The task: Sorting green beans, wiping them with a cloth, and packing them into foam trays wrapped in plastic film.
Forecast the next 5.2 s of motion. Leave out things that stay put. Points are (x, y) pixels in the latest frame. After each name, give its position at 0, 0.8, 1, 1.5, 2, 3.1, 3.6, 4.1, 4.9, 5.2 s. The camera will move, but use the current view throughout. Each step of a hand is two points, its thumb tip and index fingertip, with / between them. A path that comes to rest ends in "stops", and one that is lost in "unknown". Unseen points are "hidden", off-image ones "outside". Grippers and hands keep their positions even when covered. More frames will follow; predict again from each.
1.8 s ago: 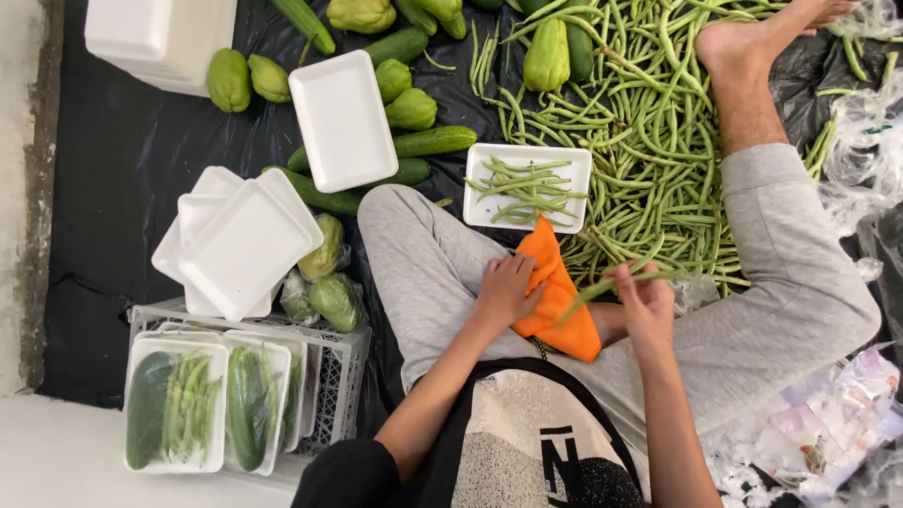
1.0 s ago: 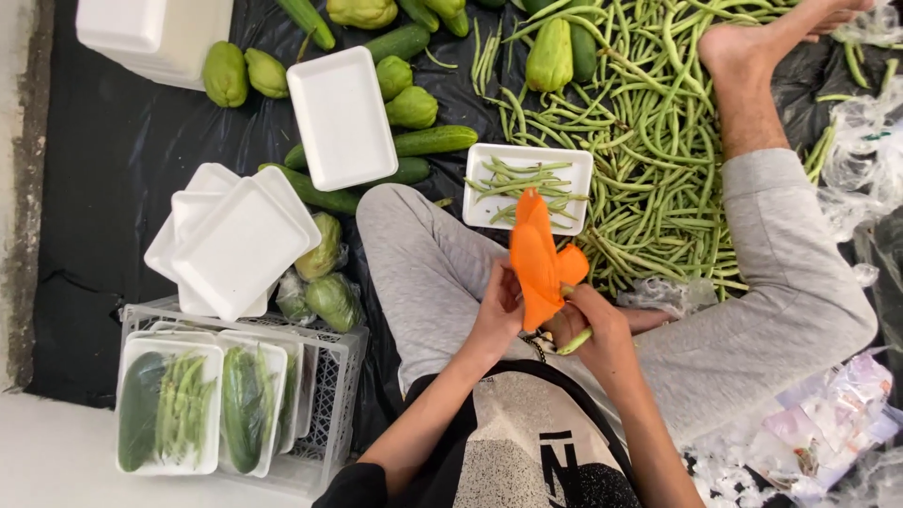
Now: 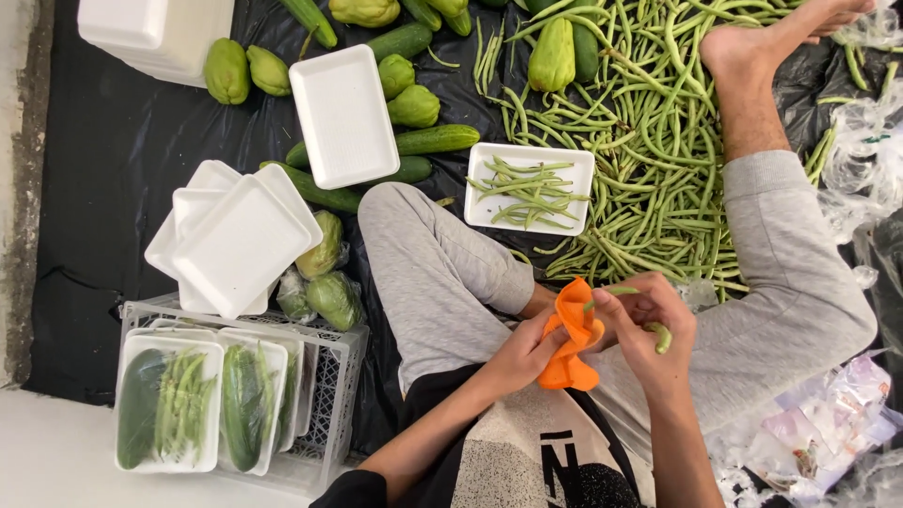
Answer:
orange cloth: (571, 336) (544, 270) (562, 267) (577, 338) (549, 317) (568, 330) (533, 320) (555, 265) (542, 327) (555, 300)
green bean: (635, 306) (615, 338) (614, 340) (636, 353) (721, 314) (652, 334) (719, 286) (599, 323) (682, 287) (644, 289)
left hand: (567, 324)/(586, 325) (542, 313)/(563, 277) (546, 320)/(571, 292) (570, 328)/(579, 328) (521, 295)/(522, 272) (569, 330)/(584, 314) (525, 321)/(536, 298) (561, 320)/(562, 279) (546, 318)/(540, 341) (501, 286)/(547, 292)
right hand: (604, 295)/(612, 299) (584, 310)/(594, 303) (571, 320)/(575, 311) (601, 327)/(595, 314) (696, 295)/(726, 311) (635, 310)/(628, 300) (752, 269)/(760, 286) (580, 303)/(590, 300) (705, 262)/(697, 291) (651, 281)/(643, 289)

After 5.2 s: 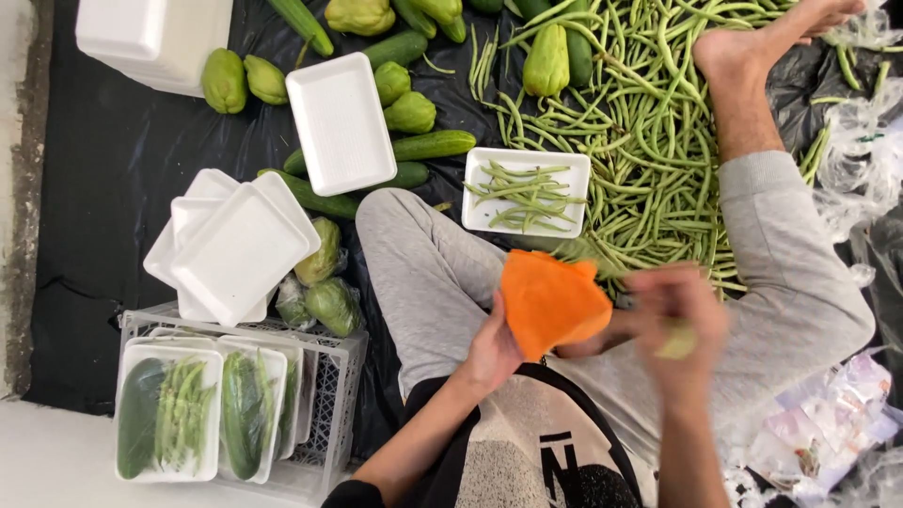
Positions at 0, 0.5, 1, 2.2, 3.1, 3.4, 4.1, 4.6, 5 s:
orange cloth: (550, 301) (501, 271) (537, 260) (524, 318) (515, 316) (507, 307) (534, 310) (554, 346) (556, 355)
green bean: (638, 288) (576, 312) (620, 341) (610, 236) hidden hidden hidden hidden hidden
green bean: hidden hidden hidden hidden hidden (608, 310) (575, 326) (558, 317) (571, 323)
left hand: (496, 287)/(542, 292) (453, 270)/(468, 253) (564, 347)/(546, 279) (496, 290)/(501, 277) (478, 274)/(491, 267) (461, 282)/(480, 273) (504, 295)/(526, 285) (549, 333)/(570, 339) (549, 341)/(567, 363)
right hand: (644, 279)/(636, 288) (588, 311)/(589, 326) (580, 299)/(582, 332) (610, 207)/(615, 211) (609, 265)/(575, 274) (601, 303)/(591, 303) (568, 322)/(563, 311) (572, 319)/(559, 303) (577, 322)/(570, 290)

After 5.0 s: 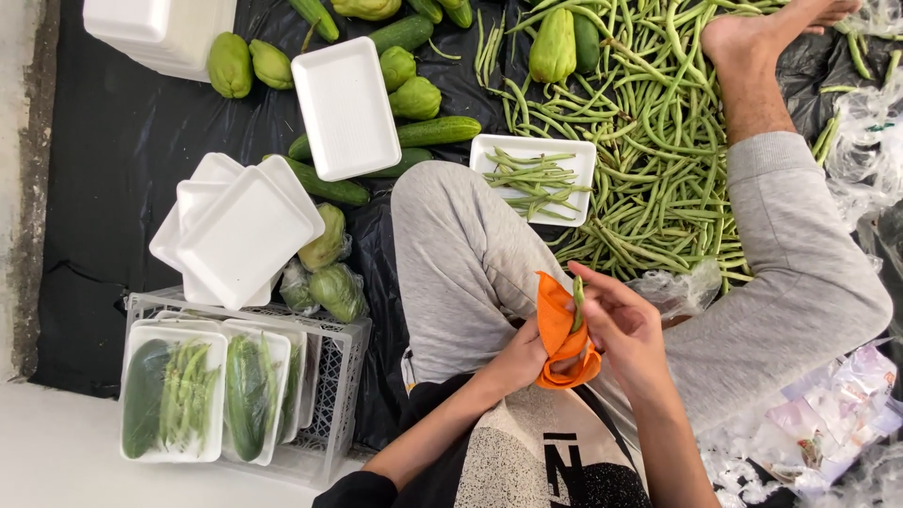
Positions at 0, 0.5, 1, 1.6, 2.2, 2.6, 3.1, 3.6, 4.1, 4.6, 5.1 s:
orange cloth: (562, 336) (575, 342) (568, 333) (578, 320) (554, 310) (512, 276) (497, 238) (567, 265) (565, 299) (573, 314) (559, 311)
green bean: (577, 303) (586, 295) (587, 289) (622, 289) (639, 278) (660, 257) (596, 243) (633, 261) (620, 261) (606, 262) (659, 239)
left hand: (555, 322)/(573, 344) (579, 318)/(594, 338) (568, 309)/(577, 331) (585, 313)/(578, 330) (569, 317)/(565, 322) (460, 256)/(491, 246) (516, 327)/(552, 306) (586, 335)/(591, 325) (558, 279)/(562, 286) (568, 306)/(563, 295) (542, 296)/(555, 295)
right hand: (583, 302)/(576, 271) (589, 298)/(582, 297) (572, 300)/(573, 283) (610, 286)/(618, 278) (663, 277)/(685, 266) (676, 252)/(721, 246) (598, 252)/(603, 218) (606, 285)/(615, 257) (561, 304)/(563, 272) (621, 265)/(628, 248) (739, 228)/(774, 231)

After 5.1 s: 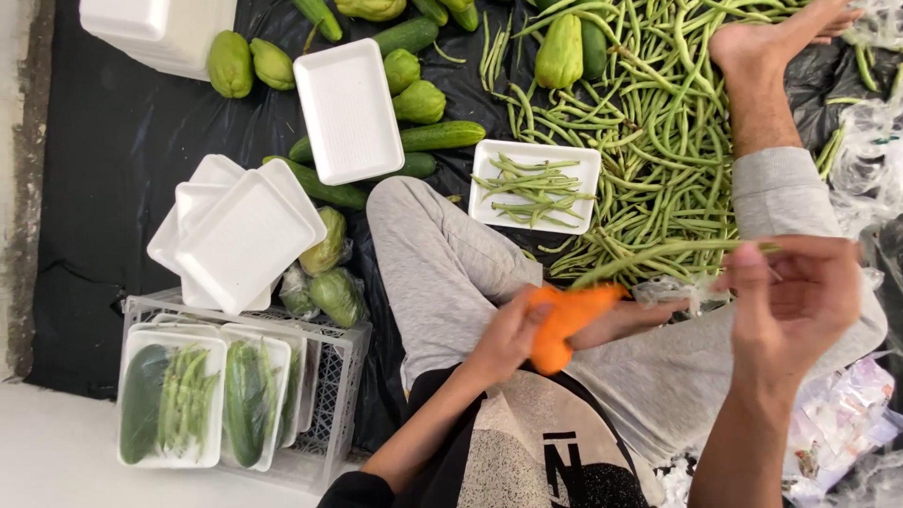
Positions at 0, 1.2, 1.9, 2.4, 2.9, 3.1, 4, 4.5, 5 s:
orange cloth: (562, 320) (560, 327) (573, 324) (521, 284) (569, 263) (565, 337) (509, 266) (601, 343) (572, 293)
green bean: (663, 251) hidden (623, 279) (656, 256) (595, 283) (566, 295) (667, 260) (579, 234) (601, 238)
left hand: (545, 306)/(558, 304) (539, 310)/(549, 329) (564, 329)/(568, 308) (488, 293)/(518, 280) (540, 299)/(566, 290) (558, 301)/(562, 326) (514, 283)/(506, 286) (622, 406)/(649, 423) (561, 316)/(552, 272)
right hand: (743, 243)/(778, 246) (560, 322)/(559, 319) (663, 262)/(678, 267) (684, 257)/(694, 249) (561, 293)/(568, 291) (573, 282)/(580, 285) (690, 242)/(725, 238) (605, 262)/(623, 254) (576, 300)/(569, 282)

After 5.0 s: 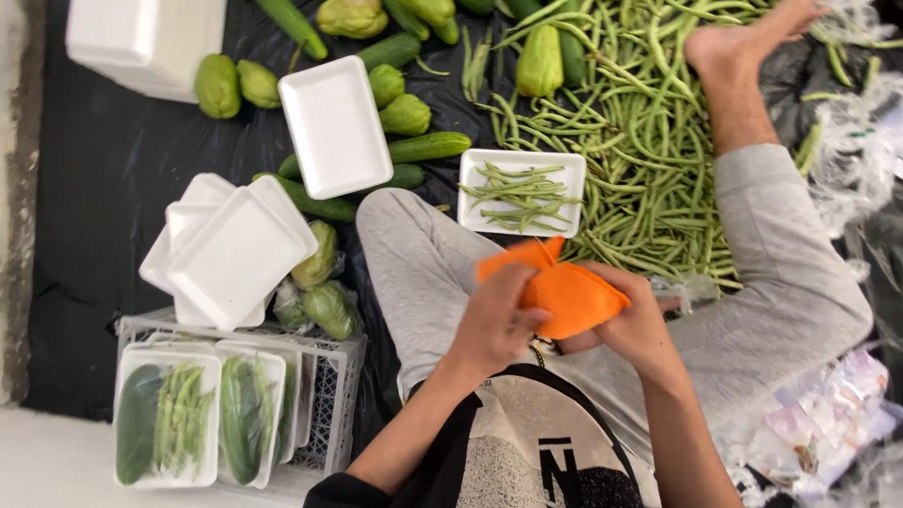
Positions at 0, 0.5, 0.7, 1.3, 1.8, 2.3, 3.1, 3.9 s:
orange cloth: (562, 291) (570, 298) (563, 312) (535, 247) (535, 247) (535, 247) (535, 247) (558, 259)
green bean: (593, 233) (610, 237) (618, 238) (569, 169) (526, 157) stops
left hand: (553, 314)/(544, 272) (562, 305)/(543, 305) (555, 317)/(541, 308) (497, 215)/(491, 203) (493, 195)/(487, 198) (492, 186)/(487, 161) (520, 207)/(520, 189) (538, 265)/(536, 254)
right hand: (571, 299)/(563, 282) (634, 262)/(627, 247) (675, 207)/(677, 207) (624, 170)/(617, 172) (565, 178)/(566, 177) (553, 194)/(564, 170) (583, 260)/(585, 244) (611, 236)/(620, 235)

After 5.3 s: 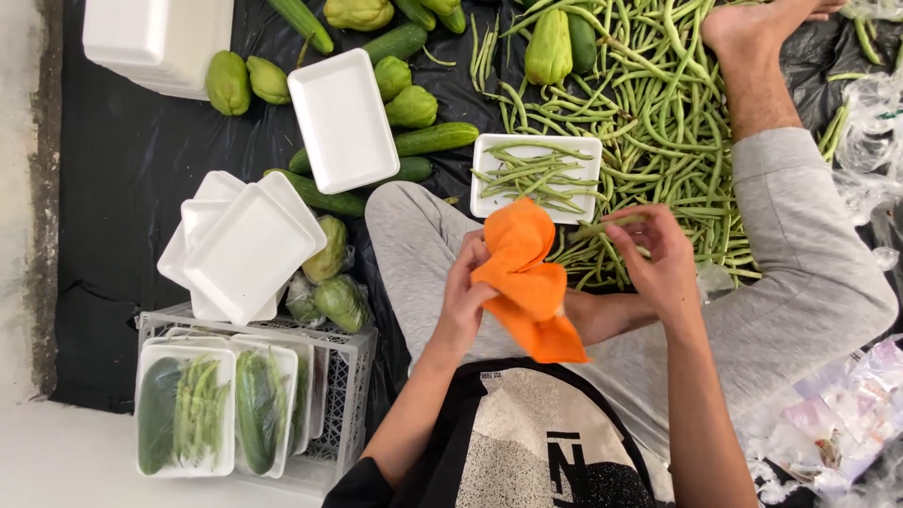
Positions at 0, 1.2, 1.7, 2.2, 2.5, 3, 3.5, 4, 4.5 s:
orange cloth: (526, 278) (549, 347) (538, 342) (532, 295) (522, 289) (528, 278) (540, 285) (551, 289) (536, 260)
green bean: (610, 224) (582, 282) (558, 300) (518, 248) (507, 242) (482, 221) (493, 233) (504, 211) (513, 192)
left hand: (502, 286)/(481, 276) (557, 288)/(557, 291) (534, 316)/(546, 319) (523, 278)/(529, 267) (531, 267)/(520, 252) (508, 239)/(529, 217) (515, 244)/(506, 255) (519, 243)/(519, 234) (547, 273)/(550, 251)
right hand: (608, 228)/(617, 219) (585, 281)/(577, 275) (627, 288)/(626, 257) (555, 308)/(550, 271) (531, 333)/(541, 329) (570, 284)/(568, 245) (560, 292)/(567, 289) (577, 287)/(580, 276) (561, 290)/(553, 275)

